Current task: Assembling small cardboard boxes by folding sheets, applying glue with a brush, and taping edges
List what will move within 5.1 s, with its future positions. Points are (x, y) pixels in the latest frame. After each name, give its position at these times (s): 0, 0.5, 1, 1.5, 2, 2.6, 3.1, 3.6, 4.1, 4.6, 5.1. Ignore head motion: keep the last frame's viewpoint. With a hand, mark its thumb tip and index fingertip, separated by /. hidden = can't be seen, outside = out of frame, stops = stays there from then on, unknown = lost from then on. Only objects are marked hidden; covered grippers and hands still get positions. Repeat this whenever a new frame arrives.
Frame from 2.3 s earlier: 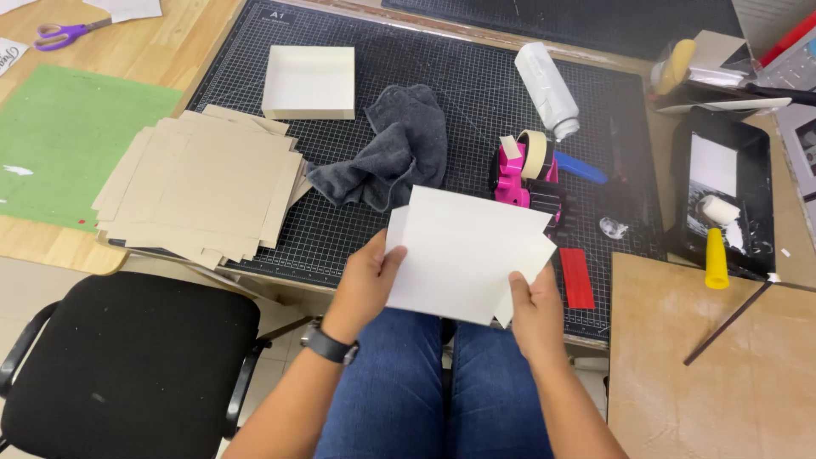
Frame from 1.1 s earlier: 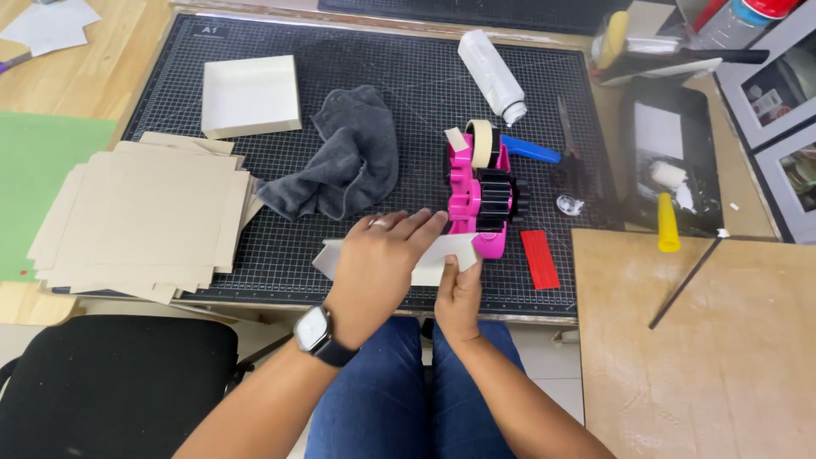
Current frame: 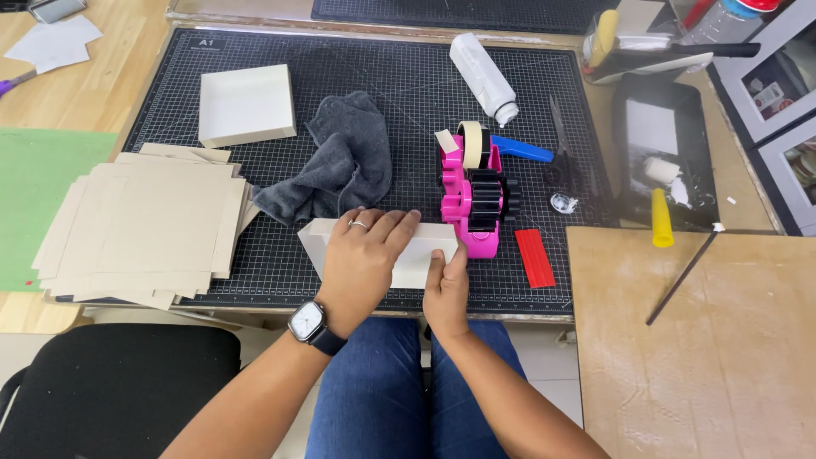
long thin brown glue brush: (683, 275) (683, 275) (693, 263) (736, 265) (781, 241) (743, 220) (745, 225) (698, 254) (578, 247) (579, 244) (589, 243)
left hand: (397, 230)/(418, 213) (410, 240)/(428, 220) (405, 229)/(427, 218) (383, 214)/(426, 195) (405, 229)/(420, 216) (403, 234)/(420, 219) (422, 232)/(430, 214) (428, 237)/(429, 228) stops
right hand: (434, 256)/(449, 233) (416, 267)/(460, 226) (661, 271)/(704, 265) (741, 263)/(743, 253) (769, 229)/(753, 226) (728, 206)/(712, 206) (731, 213)/(720, 212) (674, 236)/(641, 233) (544, 233)/(523, 239) (549, 231)/(525, 238) (560, 233)/(533, 244)

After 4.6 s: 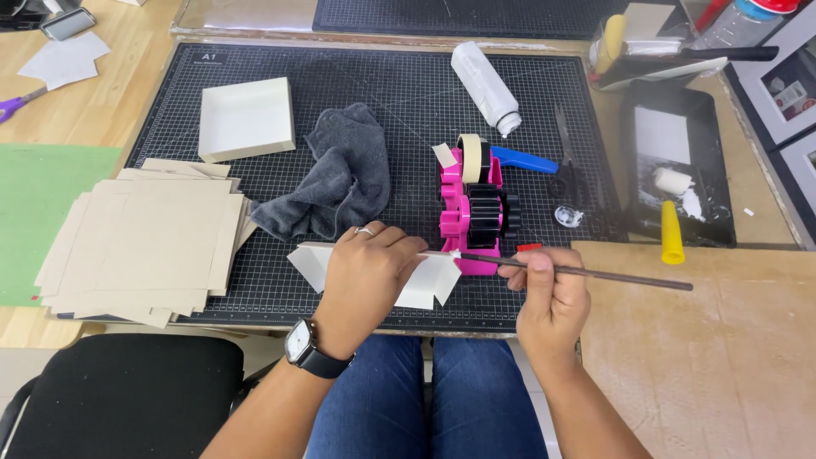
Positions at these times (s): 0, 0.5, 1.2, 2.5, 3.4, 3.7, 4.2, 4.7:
long thin brown glue brush: (574, 270) (587, 269) (596, 287) (592, 297) (586, 284) (589, 287) (591, 291) (690, 307)
left hand: (420, 253)/(422, 250) (421, 257)/(423, 252) (419, 263)/(423, 257) (422, 268)/(424, 264) stops
right hand: (544, 254)/(519, 260) (556, 256)/(529, 266) (569, 275)/(535, 278) (564, 282)/(531, 284) (562, 270)/(532, 275) (568, 273)/(535, 275) (568, 279)/(536, 283) (677, 288)/(659, 288)

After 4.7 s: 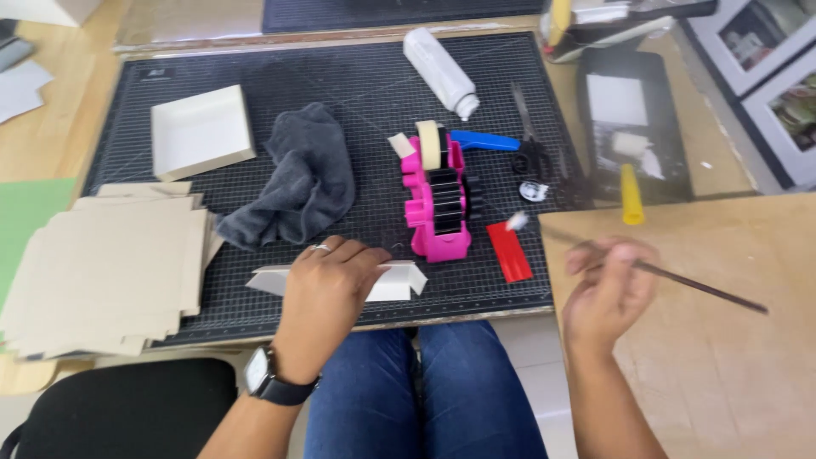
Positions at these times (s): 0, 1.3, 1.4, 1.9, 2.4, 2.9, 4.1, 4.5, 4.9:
long thin brown glue brush: (637, 264) (674, 198) stops
left hand: (385, 264)/(387, 262) (384, 255)/(382, 252) (388, 258)/(384, 247) (412, 260)/(392, 255) (397, 280)/(397, 253) (404, 277)/(397, 260) (408, 290)/(406, 258) stops
right hand: (630, 247)/(615, 249) (489, 297)/(500, 273) (429, 295)/(443, 255) (413, 283)/(413, 260) (410, 285)/(406, 254) (402, 285)/(406, 255) (398, 288)/(404, 260) stops

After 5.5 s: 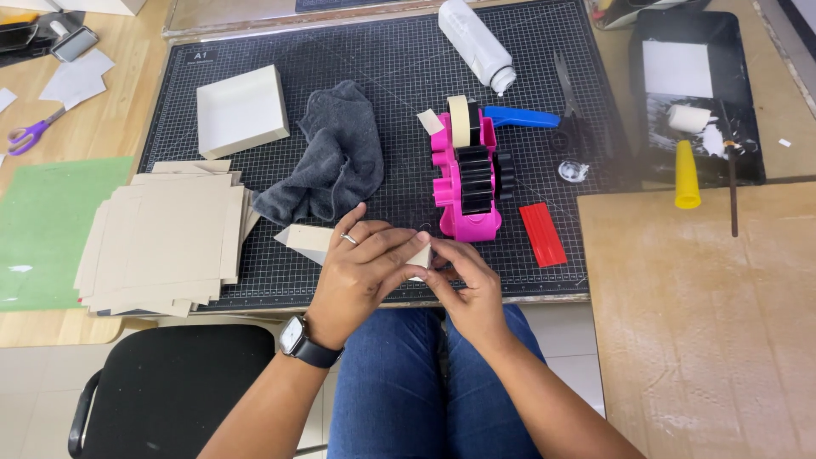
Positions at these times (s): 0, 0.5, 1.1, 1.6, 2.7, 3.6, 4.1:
left hand: (428, 269)/(428, 237) (426, 268)/(427, 241) (426, 258)/(427, 232) (432, 257)/(430, 221) (433, 265)/(425, 231) stops
right hand: (423, 270)/(430, 240) (421, 269)/(428, 240) (425, 264)/(432, 235) (423, 260)/(435, 231) (524, 165)/(522, 150) (489, 151)/(492, 179) (487, 188)/(495, 194)

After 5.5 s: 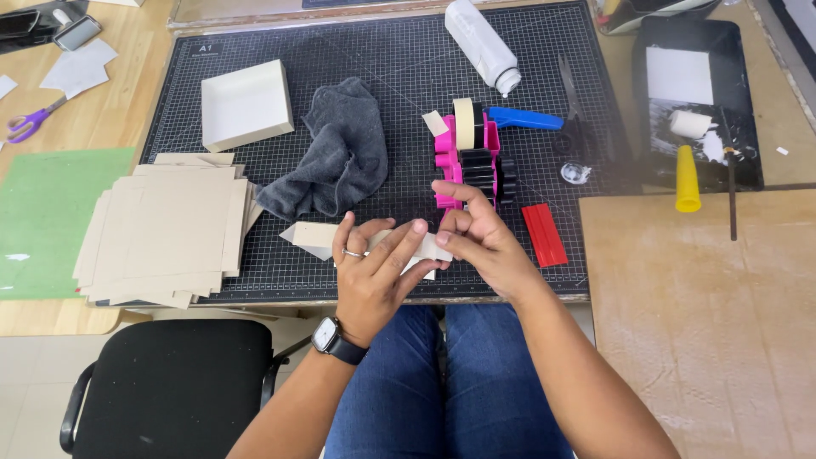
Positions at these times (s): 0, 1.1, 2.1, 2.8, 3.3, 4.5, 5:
red plastic scraper: (544, 235) (544, 235) (544, 235) (544, 235) (540, 222) (461, 252) (460, 237)
left hand: (436, 261)/(424, 223) (436, 261)/(422, 240) (429, 254)/(422, 246) (428, 253)/(421, 243) (427, 256)/(428, 230) (427, 239)/(440, 221) (430, 237)/(440, 227)
right hand: (439, 238)/(433, 187) (439, 246)/(428, 190) (436, 249)/(438, 214) (432, 267)/(439, 228) (536, 233)/(561, 217) (451, 258)/(458, 247) (449, 242)/(457, 231)

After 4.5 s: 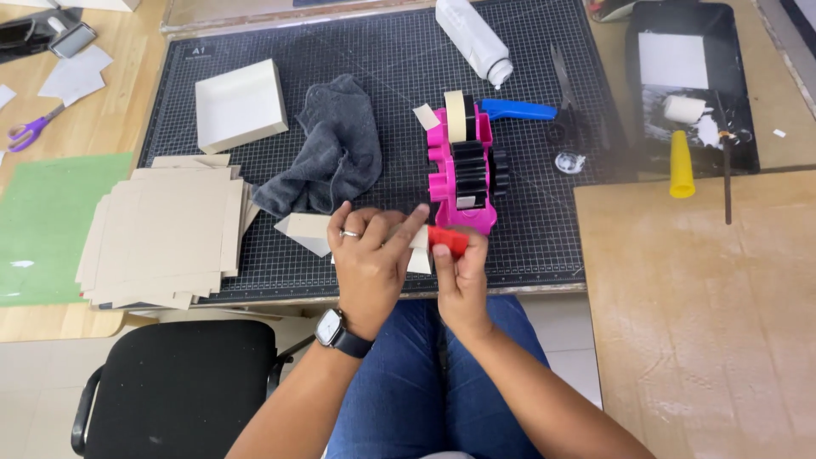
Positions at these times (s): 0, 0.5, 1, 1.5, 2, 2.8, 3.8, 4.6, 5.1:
white cardboard box blank: (357, 241) (359, 241) (402, 268) (358, 279) (365, 263) stops
red plastic scraper: (447, 241) (444, 227) (548, 213) (532, 214) (543, 222) stops
white glue bottle: (474, 40) (474, 40) (474, 40) (474, 40) (474, 40) (471, 37) (451, 40) (452, 25) (452, 27)
short strip of masking tape: (418, 236) (422, 238) (369, 218) (369, 204) hidden hidden hidden hidden hidden
left hand: (415, 230)/(427, 212) (418, 229)/(428, 218) (377, 213)/(388, 198) (369, 204)/(375, 190) (375, 171)/(387, 149) (491, 58)/(503, 59) (458, 78)/(479, 38) (459, 64)/(478, 11) (462, 69)/(481, 20)
right hand: (442, 249)/(448, 238) (439, 233)/(447, 222) (535, 219)/(571, 194) (527, 229)/(547, 194) (552, 166)/(567, 135) (521, 130)/(529, 104) (526, 93)/(523, 63) (522, 96)/(499, 84) (521, 97)/(496, 92)

